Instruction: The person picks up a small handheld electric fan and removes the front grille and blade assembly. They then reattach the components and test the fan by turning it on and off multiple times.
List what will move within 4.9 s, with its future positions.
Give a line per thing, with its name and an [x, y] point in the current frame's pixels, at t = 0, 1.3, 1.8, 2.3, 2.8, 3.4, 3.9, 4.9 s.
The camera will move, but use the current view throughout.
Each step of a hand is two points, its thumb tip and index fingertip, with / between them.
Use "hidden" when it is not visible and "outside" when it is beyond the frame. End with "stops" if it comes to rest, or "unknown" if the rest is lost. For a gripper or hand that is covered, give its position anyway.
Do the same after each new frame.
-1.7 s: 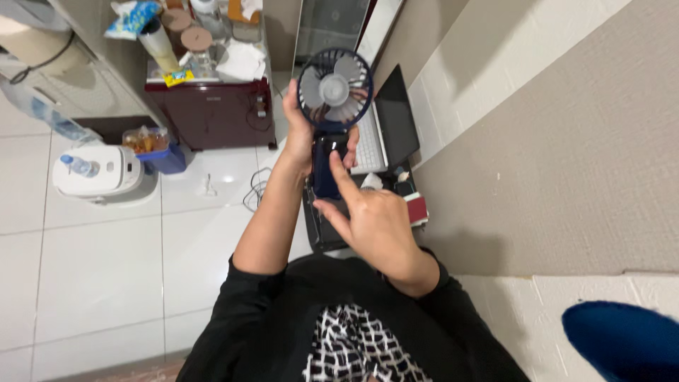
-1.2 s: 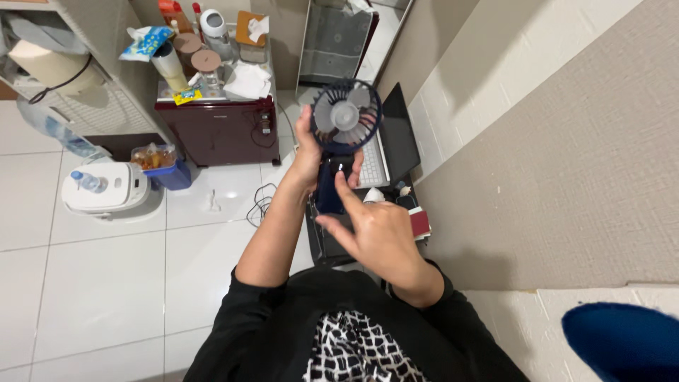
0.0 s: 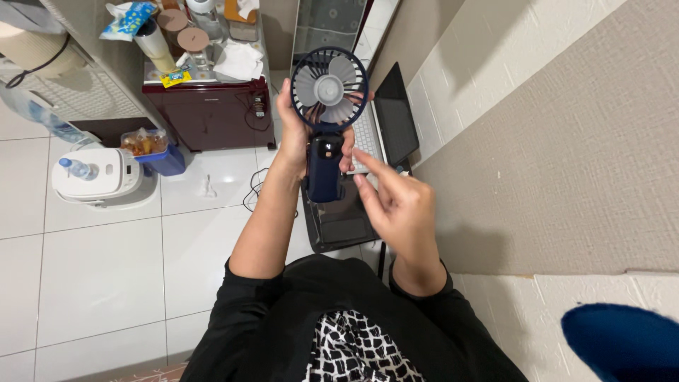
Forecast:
left hand: [280, 79]/[368, 96] [289, 71]/[374, 91] [296, 74]/[371, 93] [292, 74]/[372, 92] [280, 73]/[366, 92] [293, 72]/[371, 95] [287, 67]/[370, 86] [285, 73]/[365, 95]
right hand: [359, 175]/[359, 148] [339, 177]/[333, 149] [354, 162]/[344, 145] [349, 169]/[337, 147] [362, 167]/[352, 147] [354, 175]/[337, 151] [349, 165]/[345, 144] [334, 148]/[381, 75]

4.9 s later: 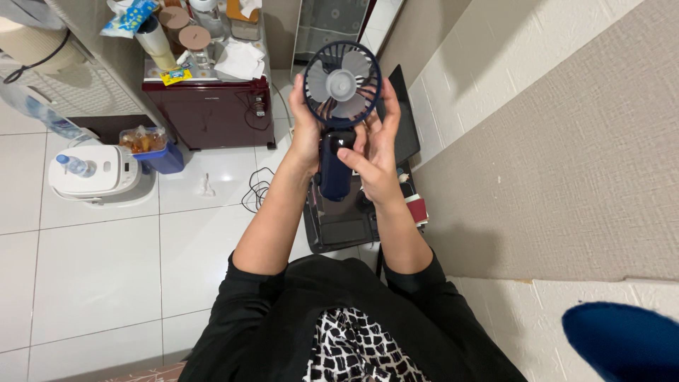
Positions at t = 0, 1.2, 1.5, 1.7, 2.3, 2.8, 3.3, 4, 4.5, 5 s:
navy handheld electric fan: [339, 118] [341, 121] [346, 129] [347, 126] [336, 113] [353, 123] [367, 130] [383, 146] [385, 143] [378, 142]
left hand: [292, 76]/[372, 99] [297, 79]/[366, 100] [309, 97]/[365, 138] [334, 124]/[357, 140] [341, 115]/[346, 127] [379, 133]/[335, 70] [400, 147]/[361, 77] [415, 162]/[376, 91] [411, 165]/[385, 95] [404, 162]/[375, 95]
right hand: [340, 151]/[388, 79] [347, 151]/[393, 82] [360, 133]/[380, 100] [340, 130]/[360, 88] [329, 112]/[346, 93] [354, 112]/[358, 97] [375, 131]/[372, 118] [375, 131]/[379, 122] [389, 132]/[388, 127] [385, 125]/[380, 119]

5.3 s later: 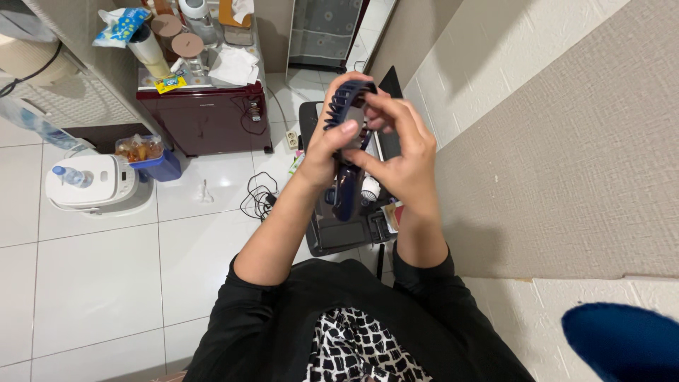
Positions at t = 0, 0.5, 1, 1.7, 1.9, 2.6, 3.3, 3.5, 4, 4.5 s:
navy handheld electric fan: [349, 143] [347, 146] [348, 140] [351, 144] [347, 136] [368, 146] [374, 159] [369, 160] [378, 189] [347, 132]
left hand: [351, 127]/[363, 76] [337, 124]/[373, 85] [345, 155]/[369, 98] [338, 129]/[371, 98] [335, 128]/[364, 88] [393, 176]/[376, 105] [396, 186]/[387, 118] [392, 186]/[380, 120] [399, 213]/[390, 160] [336, 146]/[358, 82]
right hand: [350, 147]/[373, 103] [363, 142]/[379, 106] [338, 153]/[363, 121] [338, 144]/[362, 124] [338, 142]/[362, 109] [378, 137]/[372, 129] [384, 139]/[371, 118] [390, 139]/[370, 115] [400, 163]/[375, 146] [357, 144]/[367, 113]

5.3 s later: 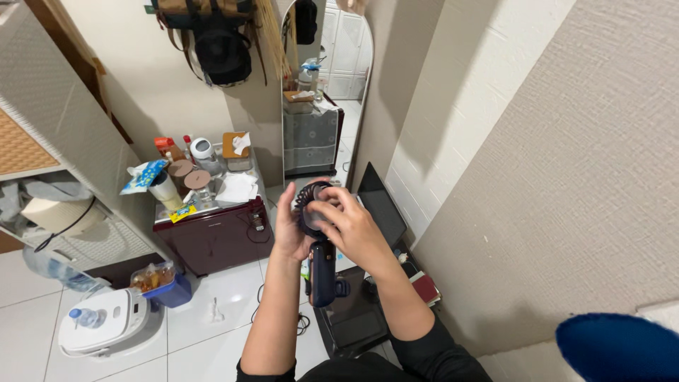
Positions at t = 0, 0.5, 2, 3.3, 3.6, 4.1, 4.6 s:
navy handheld electric fan: [320, 236] [325, 232] [324, 222] [337, 245] [331, 244] [349, 234] [338, 232]
left hand: [292, 189]/[323, 185] [319, 198]/[317, 175] [304, 189]/[317, 168] [348, 237]/[329, 196] [315, 247]/[308, 200] [307, 232]/[280, 200] [336, 231]/[292, 207]
right hand: [317, 225]/[311, 207] [321, 211]/[319, 197] [318, 222]/[323, 215] [333, 222]/[332, 212] [323, 249]/[326, 201] [376, 262]/[375, 229] [367, 256]/[369, 231]

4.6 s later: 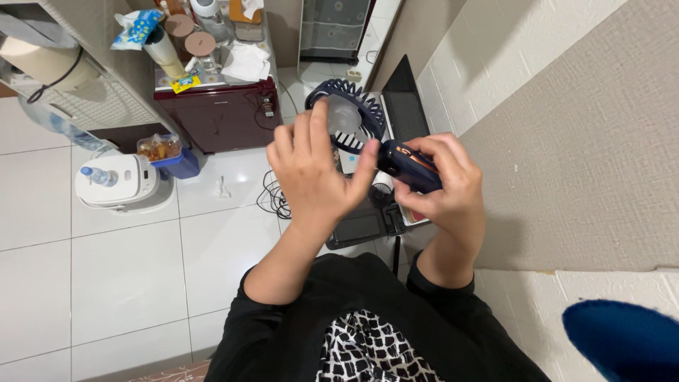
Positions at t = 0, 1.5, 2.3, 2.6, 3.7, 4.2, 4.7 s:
navy handheld electric fan: [373, 141] [370, 135] [377, 138] [389, 106] [361, 140] [368, 140] [367, 137]
left hand: [372, 140]/[320, 101] [351, 121]/[335, 79] [362, 126]/[352, 90] [360, 141]/[291, 96] [379, 185]/[360, 177] [382, 177]/[356, 169] [380, 171]/[359, 165]
right hand: [401, 174]/[411, 145] [387, 171]/[399, 137] [394, 179]/[406, 143] [393, 165]/[411, 126] [385, 144]/[369, 107] [360, 121]/[369, 83] [363, 110]/[366, 81]

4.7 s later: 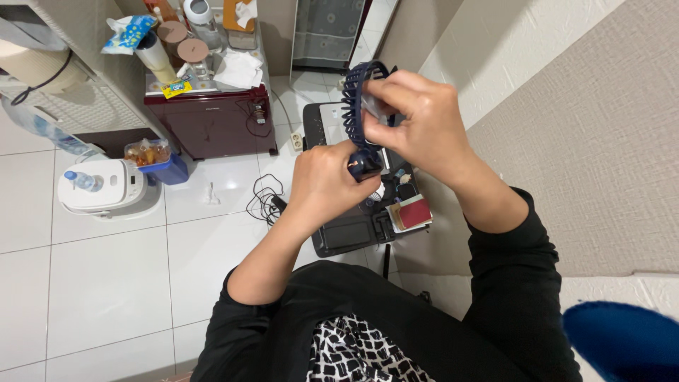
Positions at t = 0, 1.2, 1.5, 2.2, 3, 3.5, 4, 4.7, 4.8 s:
navy handheld electric fan: [364, 140] [360, 130] [355, 131] [367, 154] [356, 137] [360, 135] [364, 130] [364, 122] [364, 122]
left hand: [375, 174]/[354, 167] [373, 175]/[359, 177] [370, 176]/[360, 175] [374, 197]/[364, 189] [371, 187]/[361, 184] [381, 183]/[367, 176] [379, 170]/[355, 165] [390, 154]/[370, 146] [392, 154]/[369, 147]
right hand: [361, 114]/[365, 86] [409, 109]/[365, 99] [390, 123]/[359, 90] [423, 132]/[373, 103] [371, 125]/[371, 90] [369, 116]/[368, 89] [362, 119]/[369, 72] [361, 82]/[361, 54] [361, 82]/[359, 56]

